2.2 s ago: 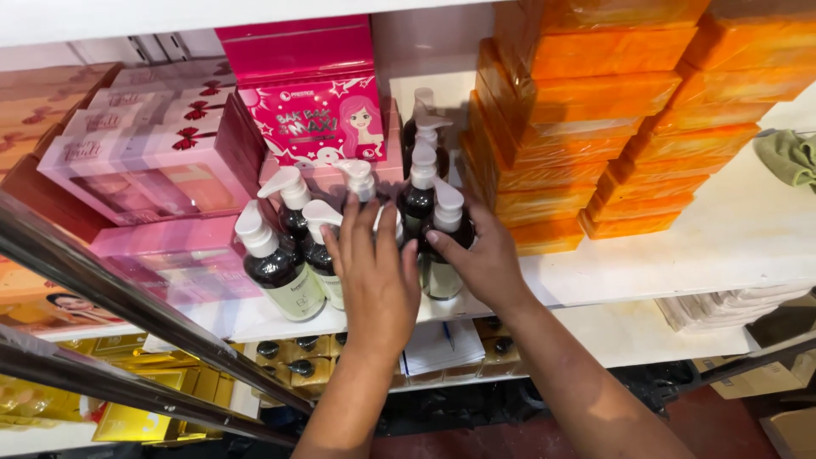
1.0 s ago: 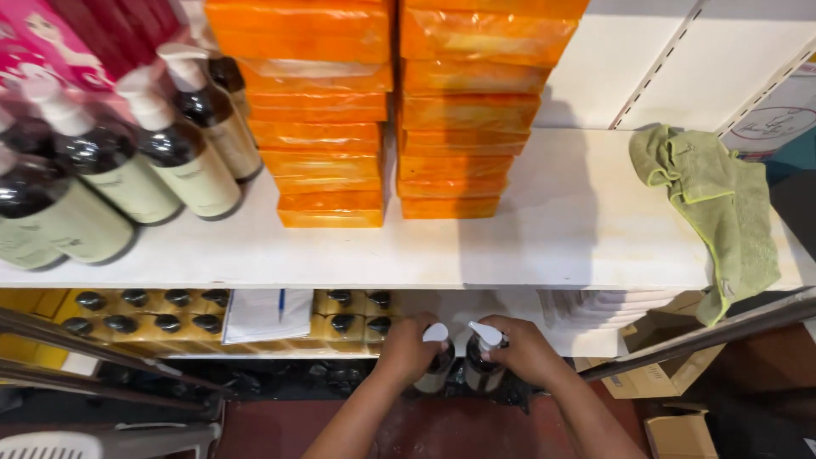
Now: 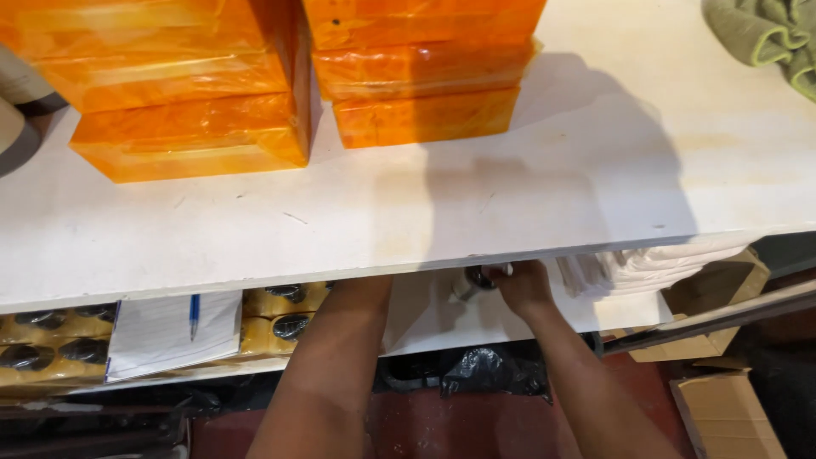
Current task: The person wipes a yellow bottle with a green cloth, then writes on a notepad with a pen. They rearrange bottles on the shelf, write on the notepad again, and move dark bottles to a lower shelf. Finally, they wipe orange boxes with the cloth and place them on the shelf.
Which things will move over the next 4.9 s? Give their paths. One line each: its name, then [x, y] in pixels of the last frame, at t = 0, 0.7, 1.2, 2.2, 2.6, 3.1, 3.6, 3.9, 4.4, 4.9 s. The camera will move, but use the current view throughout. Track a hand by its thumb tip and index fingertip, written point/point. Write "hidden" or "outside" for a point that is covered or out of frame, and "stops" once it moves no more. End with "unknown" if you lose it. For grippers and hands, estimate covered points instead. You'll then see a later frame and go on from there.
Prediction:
dark pump bottle with pale label: outside outside outside outside outside outside outside outside outside [462, 331]
dark pump bottle with pale label: outside outside outside outside outside outside outside outside [307, 393] [500, 330]
left hand: [443, 246]/[435, 227] [400, 232]/[387, 209] [423, 241]/[415, 221] [438, 254]/[434, 242] [426, 291]/[423, 280] [75, 328]/outside outside outside [78, 440]/outside [465, 322]/[456, 300]
right hand: [487, 265]/[497, 246] [437, 255]/[445, 235] [495, 286]/[500, 269] [456, 251]/[462, 238] [453, 288]/[461, 275] [123, 318]/[99, 285] outside outside [245, 422]/[244, 343] [503, 316]/[502, 289]

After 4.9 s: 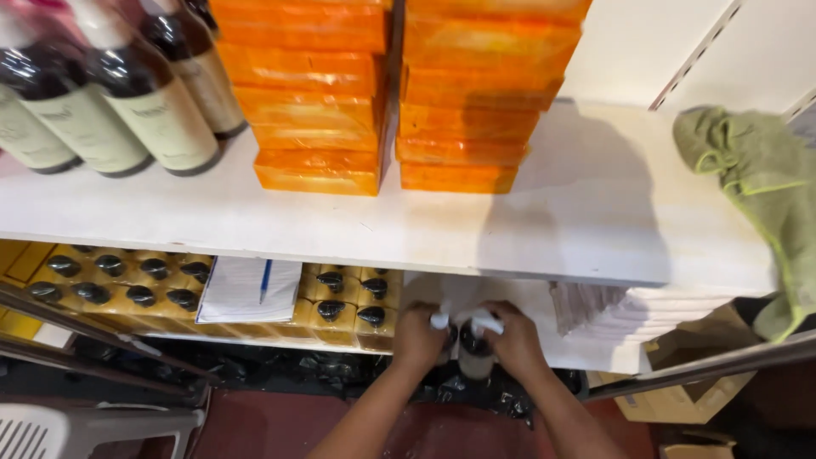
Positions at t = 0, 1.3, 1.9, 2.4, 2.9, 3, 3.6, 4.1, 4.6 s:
dark pump bottle with pale label: [440, 337] hidden hidden [203, 258] [203, 258] [203, 258] hidden hidden hidden
dark pump bottle with pale label: [477, 346] hidden [434, 269] [434, 269] [434, 269] [434, 269] hidden hidden hidden
dark pump bottle with pale label: [79, 108] [79, 108] [79, 108] outside [65, 73] [90, 94] [350, 385] [453, 324] hidden
dark pump bottle with pale label: [156, 102] [156, 102] [156, 102] [120, 90] [138, 95] [153, 116] [439, 392] [491, 330] [450, 296]
left hand: [444, 329]/[439, 308] [443, 280]/[442, 261] [228, 185]/[186, 121] outside outside outside [359, 329]/[344, 289] [460, 321]/[451, 301] [434, 270]/[421, 252]
right hand: [480, 330]/[482, 305] [486, 292]/[497, 281] [249, 180]/[251, 158] [21, 30]/outside [49, 31]/outside [84, 49]/outside [428, 329]/[426, 286] [493, 323]/[498, 297] [461, 274]/[473, 263]

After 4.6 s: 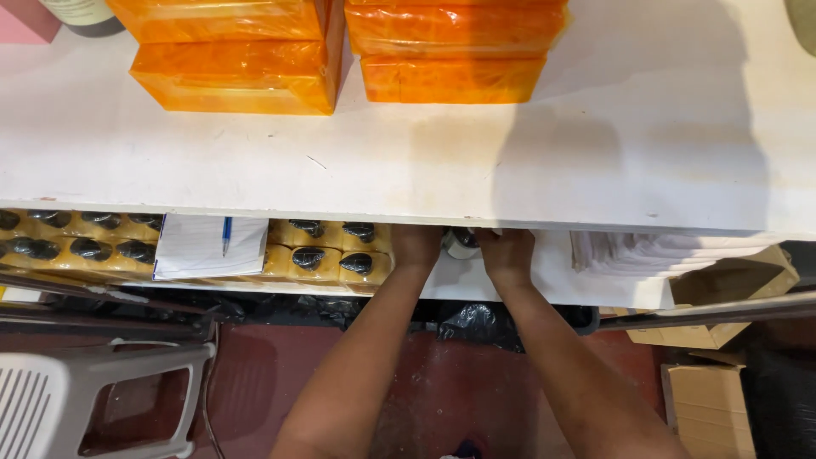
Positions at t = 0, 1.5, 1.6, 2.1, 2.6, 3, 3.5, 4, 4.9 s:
dark pump bottle with pale label: [79, 13] [79, 13] [65, 35] [93, 46] [255, 210] [433, 318] [463, 271] [461, 267] hidden
dark pump bottle with pale label: [463, 241] [485, 232] stops
dark pump bottle with pale label: outside outside outside outside [211, 263] [514, 347] [522, 276] [498, 273] hidden
left hand: [444, 214]/[430, 193] outside outside outside outside [423, 319]/[437, 274] [471, 269]/[473, 244] [468, 268]/[466, 250] [272, 138]/[238, 56]
right hand: [477, 220]/[491, 206] outside outside outside [38, 158]/[93, 63] [518, 339]/[524, 291] [529, 278]/[540, 254] [508, 277]/[516, 247] [296, 139]/[292, 45]

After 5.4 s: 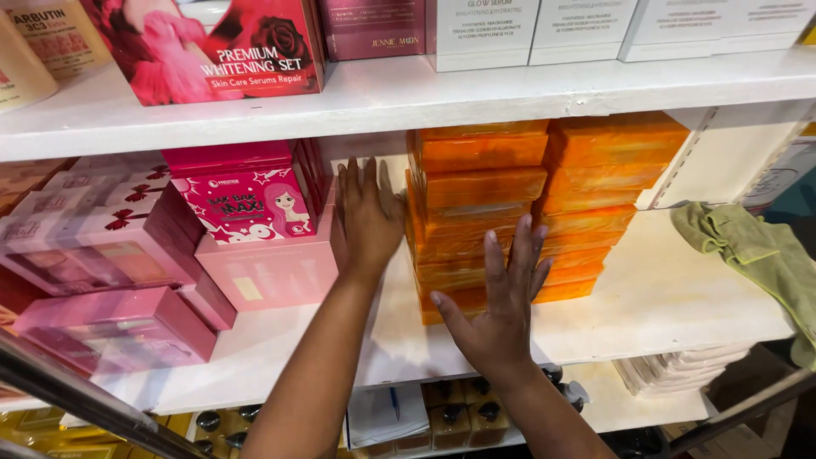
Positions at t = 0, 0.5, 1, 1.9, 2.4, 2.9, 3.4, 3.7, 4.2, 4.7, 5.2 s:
dark pump bottle with pale label: [368, 200] [371, 193] [420, 370] [645, 406] [609, 374] hidden hidden hidden hidden hidden hidden
green cloth: [752, 249] [752, 249] [752, 249] [752, 249] [752, 249] [752, 249] [752, 249] [765, 220] [637, 227] [777, 224] [665, 281]
left hand: [395, 196]/[371, 160] [378, 201]/[386, 185] [422, 292]/[433, 278] [680, 351]/[667, 314] [600, 327]/[594, 293] [596, 323]/[589, 294] [608, 318]/[598, 294] [614, 325]/[606, 295] [602, 330]/[597, 299] [620, 324]/[609, 299] [616, 314]/[600, 297]
right hand: [434, 296]/[492, 233] [443, 310]/[483, 250] [436, 348]/[478, 268] [640, 388]/[637, 367] [606, 371]/[614, 356] [573, 363]/[574, 350] [775, 281]/[755, 261] [710, 244]/[730, 206] [598, 247]/[598, 218] [744, 222]/[755, 204] [668, 317]/[642, 282]

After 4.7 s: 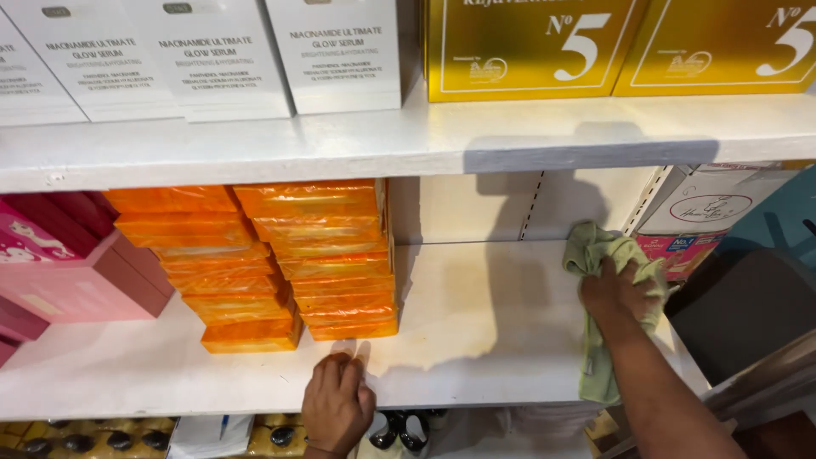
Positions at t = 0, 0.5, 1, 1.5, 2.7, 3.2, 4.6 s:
green cloth: [615, 287] [445, 341] [601, 329] [590, 332] [533, 350] [506, 333] [617, 322]
orange wrapped box: [310, 200] [310, 200] [331, 189] [347, 188] [454, 337] [445, 342] [507, 310]
left hand: [363, 385]/[359, 358] [364, 374]/[355, 354] [397, 217]/[334, 178] [392, 242]/[357, 212] [418, 339]/[443, 320] [385, 327]/[438, 312] [474, 343]/[480, 330]
right hand: [588, 280]/[608, 260] [439, 379]/[423, 339] [567, 349]/[597, 313] [595, 335]/[597, 308] [522, 298]/[541, 252] [497, 298]/[522, 260] [652, 286]/[675, 265]

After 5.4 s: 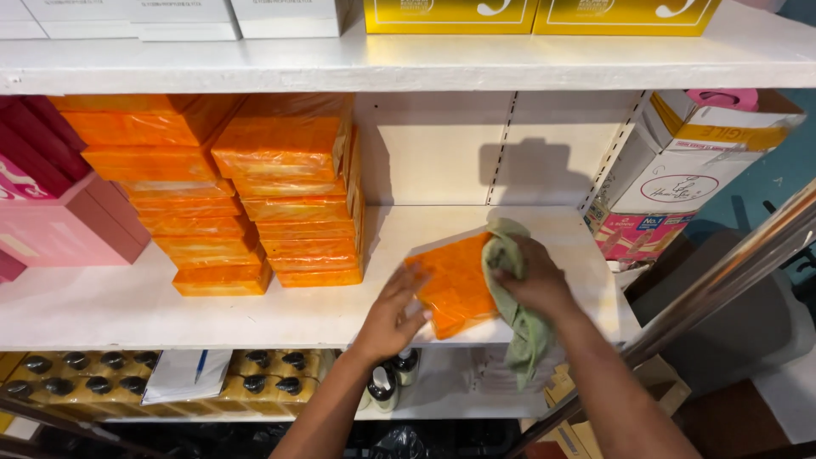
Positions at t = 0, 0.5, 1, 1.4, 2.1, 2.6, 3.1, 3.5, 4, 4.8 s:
green cloth: [516, 291] [464, 286] [432, 296] [523, 298] [435, 322] [490, 267] [467, 287] [530, 292] [545, 301] [559, 299]
orange wrapped box: [456, 283] [464, 283] [481, 271] [456, 275] [478, 269] [413, 271] [421, 285] [498, 242] [549, 219] [565, 211]
left hand: [427, 312]/[426, 272] [444, 336]/[428, 280] [436, 328]/[403, 269] [435, 341]/[439, 291] [459, 335]/[454, 304] [397, 297]/[388, 261] [388, 285]/[405, 263] [452, 224]/[476, 219] [554, 243]/[535, 202] [561, 243]/[550, 201]
right hand: [497, 276]/[512, 234] [449, 275]/[446, 236] [431, 304]/[427, 264] [527, 262]/[535, 240] [466, 334]/[466, 293] [508, 244]/[518, 206] [458, 245]/[475, 211] [530, 294]/[548, 255] [548, 309]/[563, 269] [555, 317]/[569, 274]

